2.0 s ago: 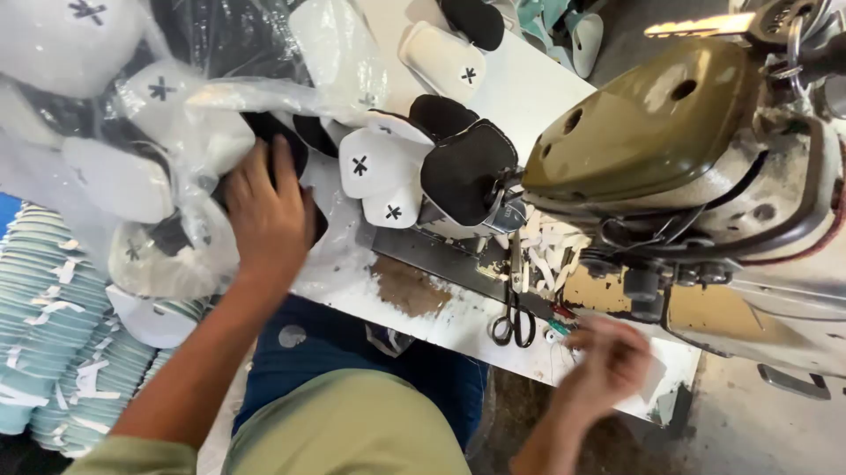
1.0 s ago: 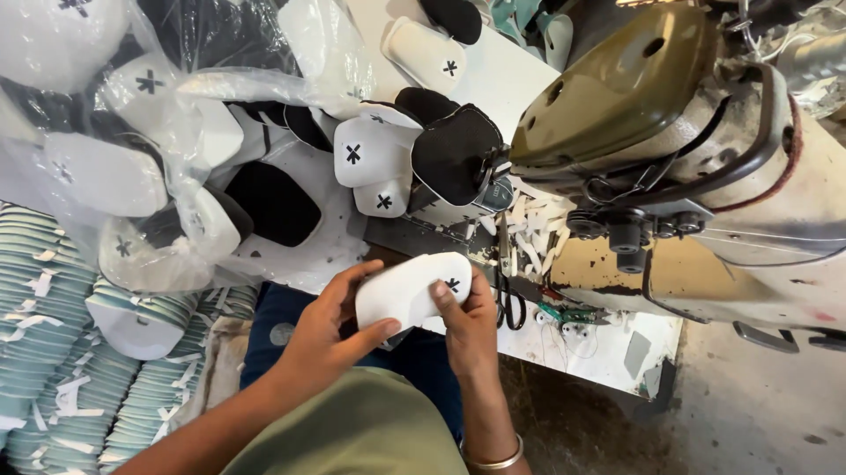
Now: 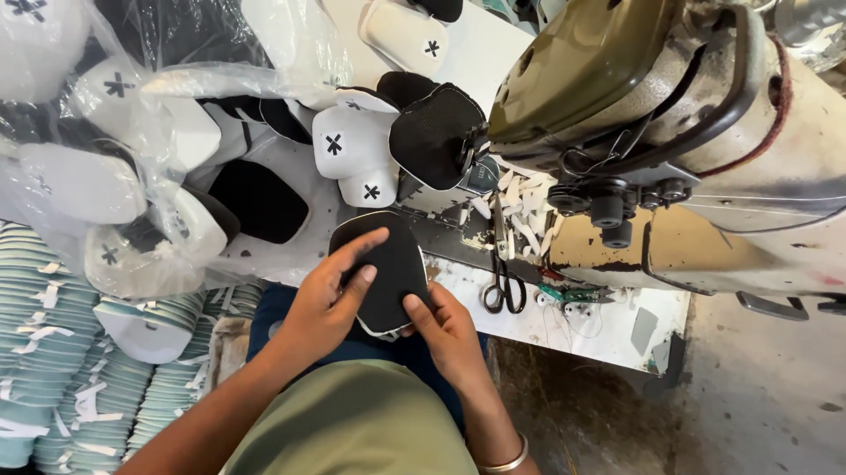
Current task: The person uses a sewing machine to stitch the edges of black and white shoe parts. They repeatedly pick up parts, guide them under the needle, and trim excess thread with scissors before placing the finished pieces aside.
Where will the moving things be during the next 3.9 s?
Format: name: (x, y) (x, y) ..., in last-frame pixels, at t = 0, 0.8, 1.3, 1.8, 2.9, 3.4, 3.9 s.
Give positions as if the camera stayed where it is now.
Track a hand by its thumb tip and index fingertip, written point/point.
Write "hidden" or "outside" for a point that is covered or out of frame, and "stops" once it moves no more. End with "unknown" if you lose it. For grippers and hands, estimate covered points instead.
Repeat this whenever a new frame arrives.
black and white shoe tongue: (379, 270) (412, 273) (435, 205) (433, 181) (401, 136) (405, 175) (427, 168)
left hand: (374, 276)/(385, 238) (419, 320)/(437, 271) (460, 254)/(449, 188) (441, 229)/(455, 165) (443, 201)/(432, 142) (400, 218)/(395, 191) (442, 226)/(441, 194)
right hand: (411, 300)/(398, 288) (452, 277)/(450, 259) (468, 192)/(497, 214) (465, 212)/(492, 220) (461, 198)/(485, 215) (469, 195)/(489, 220) (463, 211)/(490, 227)

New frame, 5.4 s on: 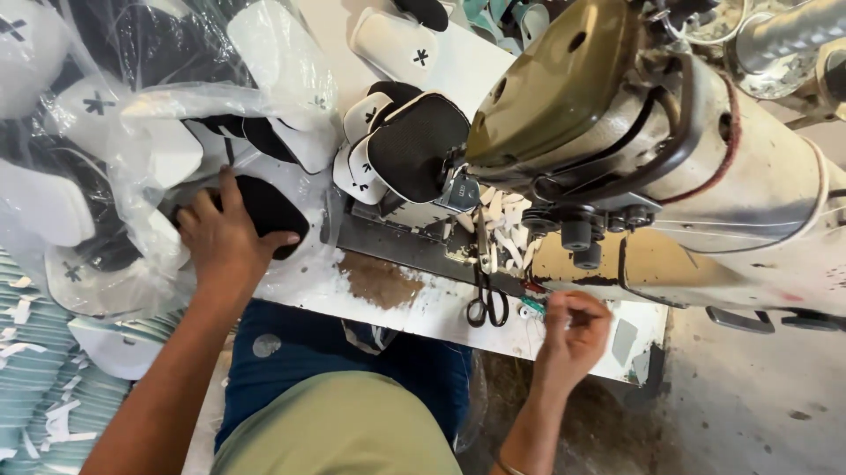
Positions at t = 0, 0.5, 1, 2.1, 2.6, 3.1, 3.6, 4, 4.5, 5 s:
black and white shoe tongue: (258, 214) (313, 269) (372, 296) (376, 288) (377, 286) (362, 279) (378, 292) (340, 265) (370, 295) (397, 285)
left hand: (291, 239)/(227, 170) (302, 260)/(274, 221) (377, 313)/(392, 293) (383, 310)/(387, 269) (381, 311)/(385, 268) (374, 313)/(374, 268) (391, 331)/(396, 289) (338, 294)/(351, 255) (383, 337)/(391, 290) (407, 328)/(418, 275)
right hand: (555, 299)/(571, 302) (451, 310)/(464, 292) (413, 321)/(405, 303) (403, 347)/(415, 332) (398, 345)/(387, 338) (399, 328)/(400, 323) (409, 341)/(405, 351) (542, 253)/(533, 263) (413, 324)/(414, 297) (429, 309)/(429, 281)

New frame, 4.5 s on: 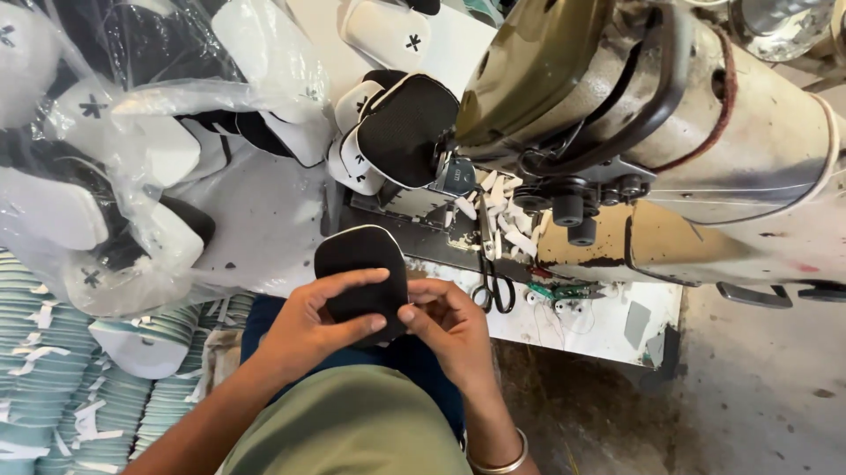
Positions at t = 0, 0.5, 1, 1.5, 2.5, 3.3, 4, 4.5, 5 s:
black and white shoe tongue: (361, 284) (387, 275) (408, 238) (402, 189) (398, 143) (393, 194) (411, 142) stops
left hand: (377, 326)/(385, 279) (401, 316)/(411, 262) (435, 275)/(422, 208) (410, 234)/(425, 171) (420, 187)/(420, 130) (399, 241)/(400, 215) (422, 187)/(420, 150) (317, 206)/(317, 185) (197, 197)/(169, 164)
right hand: (408, 312)/(408, 285) (424, 297)/(424, 268) (441, 220)/(464, 228) (425, 228)/(447, 229) (440, 203)/(461, 228) (440, 205)/(463, 226) (632, 251)/(672, 278) (694, 295)/(724, 313) (372, 300)/(380, 278)

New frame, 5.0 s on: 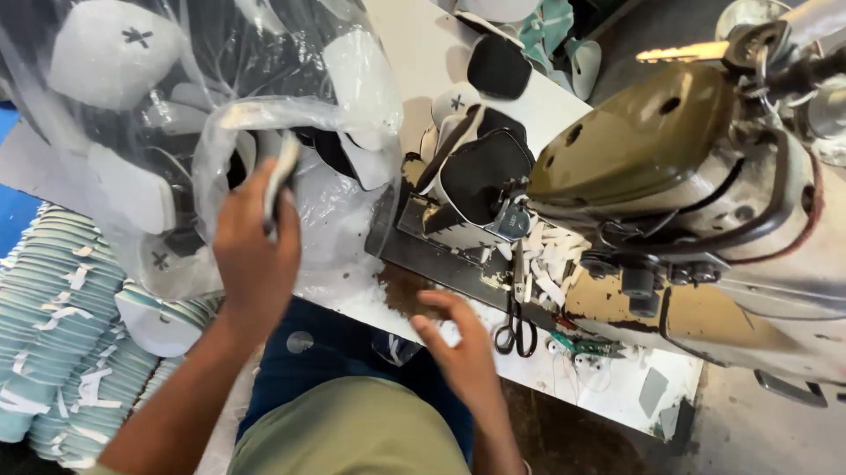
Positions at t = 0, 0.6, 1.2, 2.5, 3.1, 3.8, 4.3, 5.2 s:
black and white shoe tongue: (279, 185) (421, 307) (410, 282) (415, 309) (434, 318) (455, 309) (485, 252) (499, 196)
left hand: (288, 197)/(273, 163) (408, 331)/(432, 305) (403, 307)/(406, 260) (405, 343)/(415, 288) (413, 345)/(432, 290) (440, 347)/(462, 308) (479, 303)/(479, 241) (476, 245)/(506, 186)
right hand: (421, 319)/(430, 298) (449, 310)/(428, 299) (425, 338)/(434, 331) (444, 341)/(450, 332) (487, 283)/(482, 280) (467, 327)/(465, 308) (496, 249)/(520, 275) (492, 250)/(514, 263)

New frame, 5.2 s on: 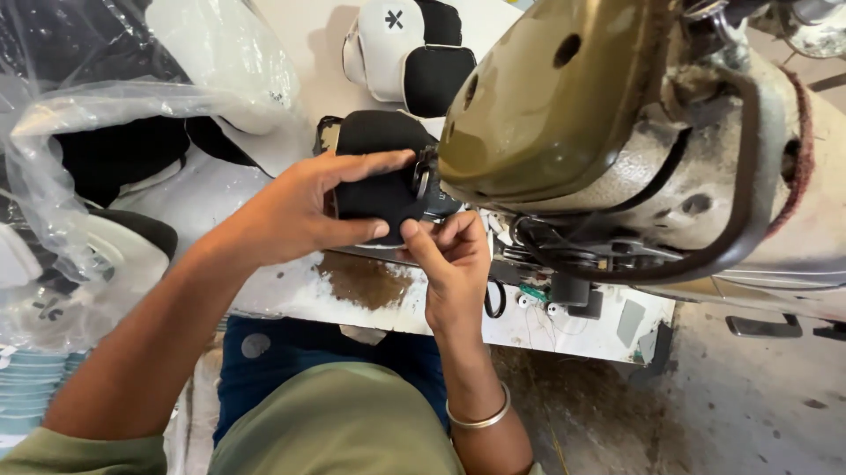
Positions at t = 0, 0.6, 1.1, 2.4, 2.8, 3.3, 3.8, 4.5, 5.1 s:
black and white shoe tongue: (381, 175) (355, 168) (360, 206) (384, 136) stops
black and white shoe tongue: (124, 156) (124, 156) (124, 156) (109, 157) (98, 163) (192, 297) (303, 292) (305, 295) (302, 300)
left hand: (383, 232)/(407, 151) (395, 232)/(382, 170) (367, 252)/(359, 213) (119, 174)/(87, 131) (143, 182)/(49, 141) (205, 289)/(113, 224) (321, 319)/(328, 289) (316, 336)/(318, 277) (318, 342)/(326, 301)
right hand: (415, 227)/(445, 237) (427, 217)/(457, 230) (433, 210)/(455, 231) (551, 291)/(571, 293) (314, 349)/(321, 304) (325, 338)/(342, 283) (364, 323)/(370, 290) (342, 356)/(344, 361) (404, 337)/(404, 347)

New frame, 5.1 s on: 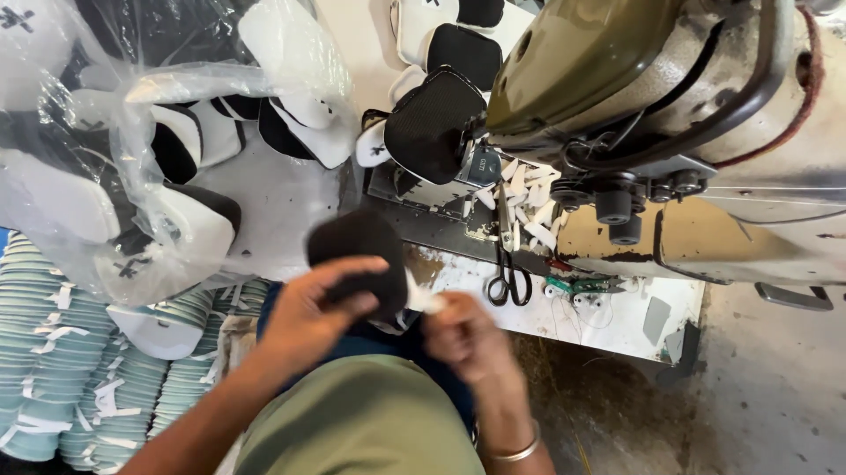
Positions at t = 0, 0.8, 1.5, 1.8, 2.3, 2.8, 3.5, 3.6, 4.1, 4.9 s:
black and white shoe tongue: (360, 264) (374, 291) (381, 284) (384, 299) (416, 301) (439, 229) (440, 174) (438, 171) (435, 130) (419, 165)
left hand: (371, 304)/(380, 268) (375, 330)/(385, 298) (378, 310)/(386, 280) (387, 331)/(396, 299) (414, 343)/(427, 293) (456, 273)/(453, 217) (442, 230)/(454, 169) (436, 227)/(451, 166) (440, 188)/(464, 131) (406, 206)/(402, 179)
right hand: (447, 308)/(446, 316) (422, 308)/(424, 301) (425, 311)/(433, 288) (421, 327)/(426, 315) (468, 293)/(451, 275) (464, 225)/(466, 215) (459, 225)/(483, 230) (455, 231)/(479, 234) (459, 200)/(485, 219) (472, 195)/(489, 219)

